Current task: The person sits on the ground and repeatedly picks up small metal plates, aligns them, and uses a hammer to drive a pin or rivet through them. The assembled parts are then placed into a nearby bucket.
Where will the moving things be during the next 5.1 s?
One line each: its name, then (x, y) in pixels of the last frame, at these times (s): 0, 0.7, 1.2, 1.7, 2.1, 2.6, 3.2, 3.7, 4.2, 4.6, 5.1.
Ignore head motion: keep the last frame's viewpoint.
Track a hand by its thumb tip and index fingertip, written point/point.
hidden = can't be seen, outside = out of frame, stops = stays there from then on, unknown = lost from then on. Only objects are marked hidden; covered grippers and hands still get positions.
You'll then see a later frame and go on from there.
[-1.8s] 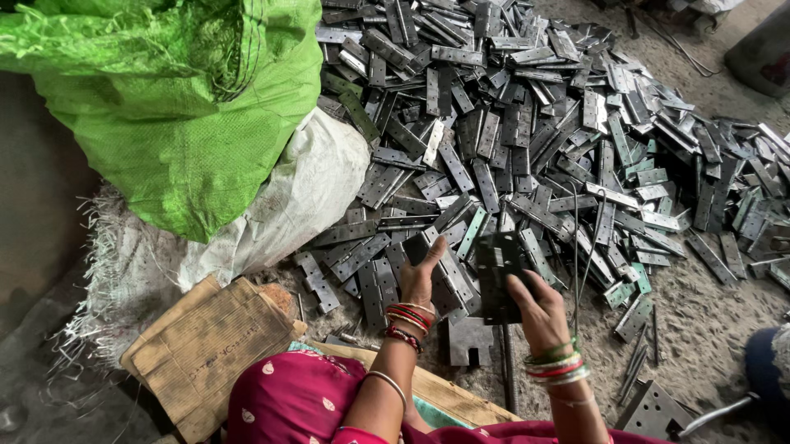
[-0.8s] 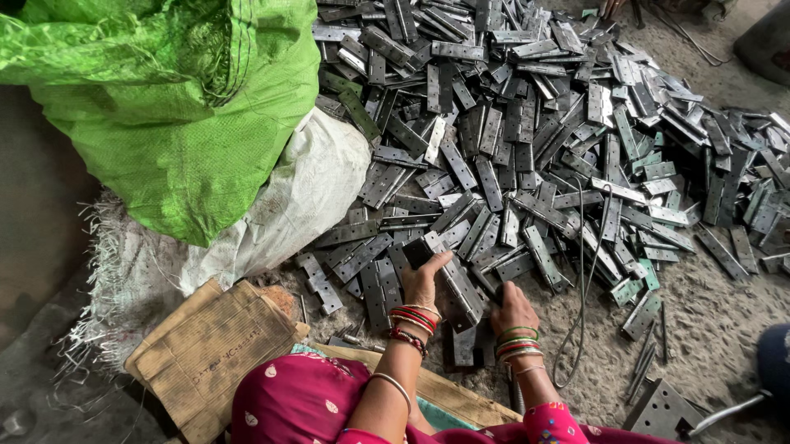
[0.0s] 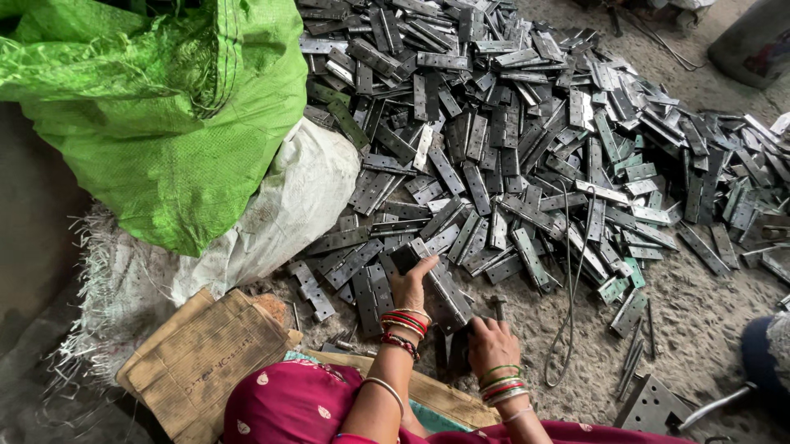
bundle of folded steel hinges: (434, 286) (445, 289) (460, 305) (489, 308) (488, 311) (494, 314) (480, 296) stops
large steel bolt hammer: (499, 311) (499, 311) (499, 311) (499, 311) (499, 311) (498, 369) (496, 344) (490, 356) (502, 331) (578, 295) (543, 301)
dark steel hinge: (462, 345) (478, 282) hidden hidden hidden hidden hidden hidden hidden hidden hidden
left hand: (433, 258)/(422, 247) (450, 265)/(443, 259) (475, 284)/(462, 277) (515, 326)/(492, 293) (512, 329)/(497, 297) (512, 329)/(499, 298) (499, 309)/(482, 289) (493, 313)/(483, 283) (495, 317)/(489, 290) stops
right hand: (471, 334)/(474, 323) (475, 293)/(475, 290) (473, 328)/(482, 301) (484, 341)/(486, 324) (481, 338)/(486, 320) (491, 364)/(507, 351) (495, 365)/(508, 356) (493, 363)/(512, 351) (499, 343)/(505, 355) (556, 344)/(560, 329) (548, 355)/(555, 334)

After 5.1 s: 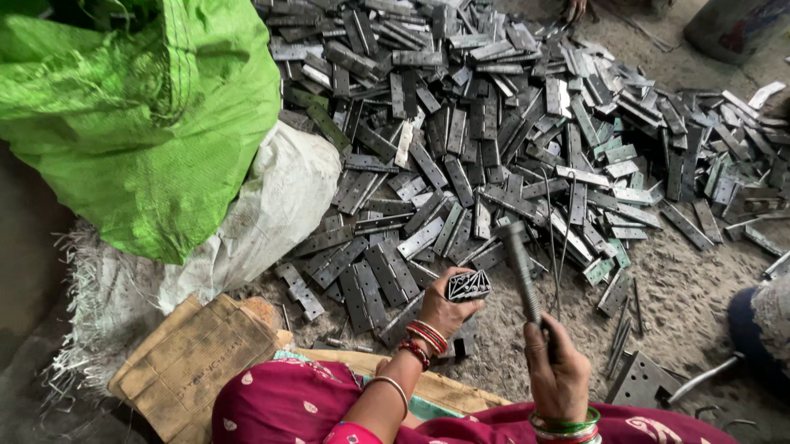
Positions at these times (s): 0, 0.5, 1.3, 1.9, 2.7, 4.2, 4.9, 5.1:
large steel bolt hammer: (525, 284) (484, 302) (479, 304) (513, 293) (495, 303) (497, 297) (505, 291) (522, 273)
left hand: (482, 302)/(472, 277) (487, 305)/(470, 277) (484, 303)/(470, 283) (484, 302)/(476, 278) (487, 307)/(475, 284) stops
right hand: (531, 335)/(537, 314) (500, 342)/(507, 322) (489, 341)/(493, 336) (514, 335)/(505, 333) (500, 338)/(500, 339) (499, 341)/(499, 339) (508, 332)/(506, 334) (526, 328)/(516, 330)

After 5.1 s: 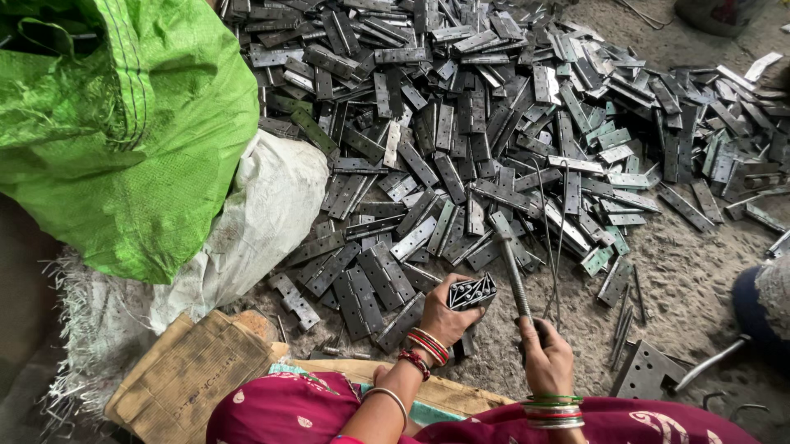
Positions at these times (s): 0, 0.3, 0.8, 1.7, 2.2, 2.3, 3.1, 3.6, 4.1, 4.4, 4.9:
bundle of folded steel hinges: (470, 294) (472, 294) (473, 295) (473, 300) (472, 321) (470, 321) (486, 327) (533, 358) outside outside hidden
large steel bolt hammer: (515, 274) (519, 304) (487, 308) stops
left hand: (482, 309)/(473, 289) (483, 309)/(476, 288) (485, 309)/(476, 287) (486, 318)/(478, 292) (483, 309)/(475, 288) (479, 303)/(473, 289) (452, 262)/(483, 275) (449, 266)/(466, 278) (442, 260)/(446, 276) (450, 256)/(453, 272) (443, 287)/(446, 284)
right hand: (527, 327)/(518, 329) (524, 328)/(530, 335) (486, 315)/(493, 288) (469, 329)/(472, 303) (470, 336)/(474, 305) (472, 330)/(475, 301) (505, 326)/(490, 322) (554, 359)/(527, 347) outside outside (683, 310)/(661, 305)

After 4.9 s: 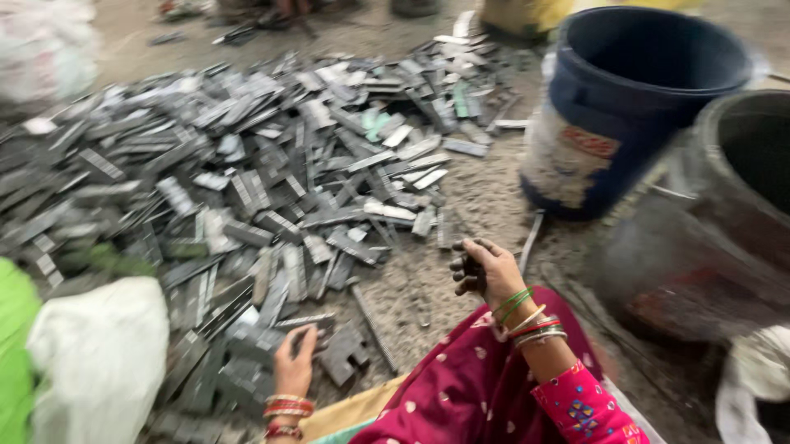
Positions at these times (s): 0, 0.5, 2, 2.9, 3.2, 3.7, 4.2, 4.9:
stack of steel hinges: hidden hidden (139, 387) (152, 365) (144, 390) (144, 388) (199, 363) (203, 364)
greenish steel hinge: hidden hidden hidden hidden hidden (223, 308) (277, 354) (247, 353)
left hand: (312, 332)/(315, 327) (205, 360)/(212, 352) (124, 372)/(132, 360) (147, 368)/(148, 358) (136, 369)/(141, 354) (132, 369)/(143, 361) (178, 345)/(192, 337) (186, 347)/(191, 337)
right hand: (469, 244)/(458, 248) (390, 324)/(397, 321) (273, 347)/(284, 331) (258, 366)/(265, 351) (264, 375)/(284, 362) (236, 304)/(241, 308) (272, 382)/(252, 364) (286, 352)/(275, 338)

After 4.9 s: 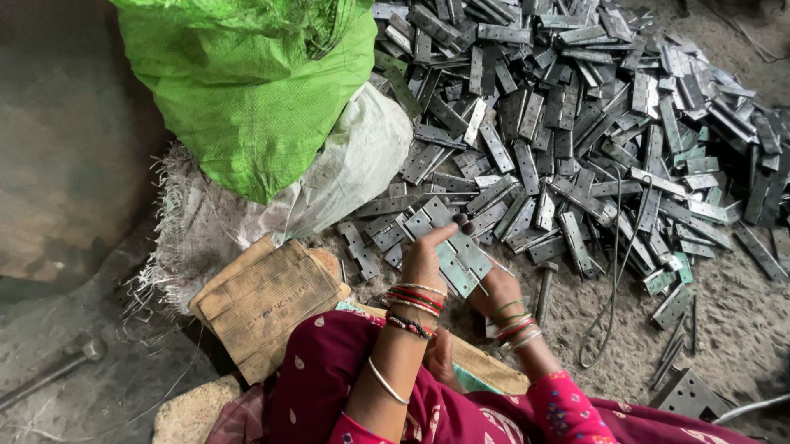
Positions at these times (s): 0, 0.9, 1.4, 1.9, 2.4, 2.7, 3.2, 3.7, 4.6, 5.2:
stack of steel hinges: (447, 247) (451, 251) (453, 250) (453, 251) (450, 253) (450, 256) (457, 257) (475, 280) (473, 255) (478, 271)
dark steel hinge: hidden (500, 300) (499, 296) (499, 303) (505, 306) (518, 293) (524, 275) (487, 298) hidden hidden
dark steel hinge: hidden hidden hidden hidden hidden hidden hidden hidden (519, 287) (511, 373)
left hand: (449, 223)/(453, 218) (452, 228)/(435, 227) (454, 226)/(442, 227) (456, 226)/(434, 227) (458, 230)/(430, 231) (458, 233)/(451, 230) (452, 219)/(446, 231) (485, 250)/(480, 242) (454, 216)/(448, 231) (433, 231)/(446, 242)
right hand: (467, 282)/(469, 264) (491, 324)/(517, 310) (495, 318)/(511, 311) (502, 307)/(500, 313) (509, 314)/(514, 318) (519, 317)/(514, 314) (536, 302)/(537, 284) (507, 310)/(519, 284) (548, 300)/(540, 291) (534, 302)/(518, 301)

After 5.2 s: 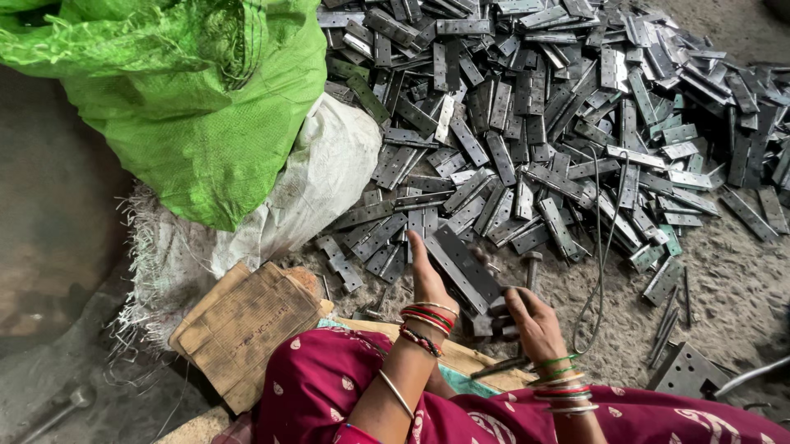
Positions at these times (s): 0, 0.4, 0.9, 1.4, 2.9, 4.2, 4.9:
large steel bolt hammer: (532, 274) (532, 274) (532, 274) (532, 274) (532, 274) (532, 274) (533, 303)
stack of steel hinges: (457, 269) (457, 274) (451, 267) (462, 273) (446, 271) (465, 288) (481, 266)
dark steel hinge: (499, 368) (514, 401) (493, 378) (533, 305) hidden hidden hidden
left hand: (406, 234)/(424, 243) (450, 239)/(451, 243) (445, 242)/(439, 248) (459, 237)/(466, 243) (448, 241)/(420, 251) (480, 263)/(470, 261) (500, 275)/(491, 260)
right hand: (513, 295)/(500, 294) (475, 379)/(481, 355) (482, 391)/(492, 373) (548, 275)/(541, 267) (485, 257)/(488, 259) (499, 293)/(500, 283) (511, 342)/(531, 330)

